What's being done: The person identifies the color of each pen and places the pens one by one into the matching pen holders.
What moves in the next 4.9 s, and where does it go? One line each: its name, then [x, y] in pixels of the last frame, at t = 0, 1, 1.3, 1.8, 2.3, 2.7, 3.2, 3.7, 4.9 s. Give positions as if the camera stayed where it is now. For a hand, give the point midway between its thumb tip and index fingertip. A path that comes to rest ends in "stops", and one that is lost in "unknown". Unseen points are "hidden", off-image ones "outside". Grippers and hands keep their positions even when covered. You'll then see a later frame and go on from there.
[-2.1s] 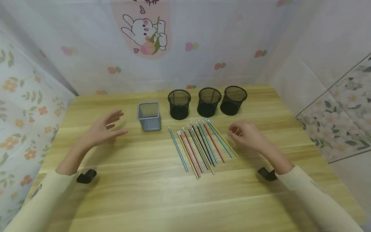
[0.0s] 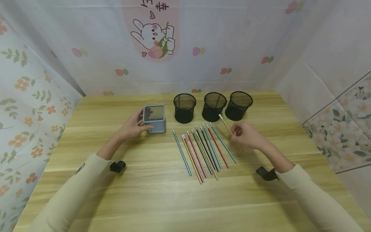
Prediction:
yellow pencil: [231, 132] [238, 114] [240, 112] [245, 113] [251, 108] [254, 106] [256, 102] [257, 99] [266, 79]
right hand: [235, 137] [241, 123] [242, 120] [247, 114] [253, 110] [256, 107] [257, 104] [259, 100] [267, 80]

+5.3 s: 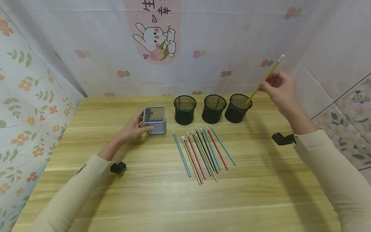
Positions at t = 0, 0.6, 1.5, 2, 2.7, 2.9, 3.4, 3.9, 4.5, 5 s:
yellow pencil: [264, 80] [256, 86] [238, 98] [233, 100] stops
right hand: [265, 81] [259, 86] [242, 101] [239, 103] [241, 101] [242, 100] [243, 100] [241, 103] [236, 109] [228, 120]

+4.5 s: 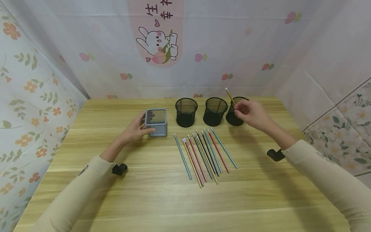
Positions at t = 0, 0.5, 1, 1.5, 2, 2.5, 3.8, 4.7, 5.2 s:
teal pencil: [224, 149] [224, 149] [224, 149] [224, 149] [224, 148] [225, 148] [231, 140] [241, 131] [244, 122]
right hand: [237, 112] [230, 123] [224, 133] [220, 138] [219, 139] [220, 140] [228, 131] [236, 124] [240, 115]

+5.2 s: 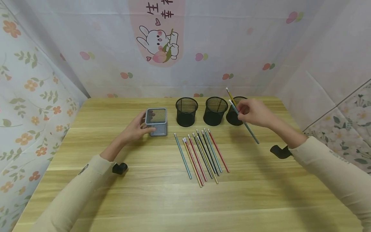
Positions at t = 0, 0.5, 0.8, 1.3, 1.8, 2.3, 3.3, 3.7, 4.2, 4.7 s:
teal pencil: [244, 122] [249, 108] [253, 96] [254, 82] [247, 82] [242, 94] [238, 102] [236, 102] stops
right hand: [241, 114] [249, 100] [254, 89] [257, 75] [251, 77] [245, 87] [240, 99] stops

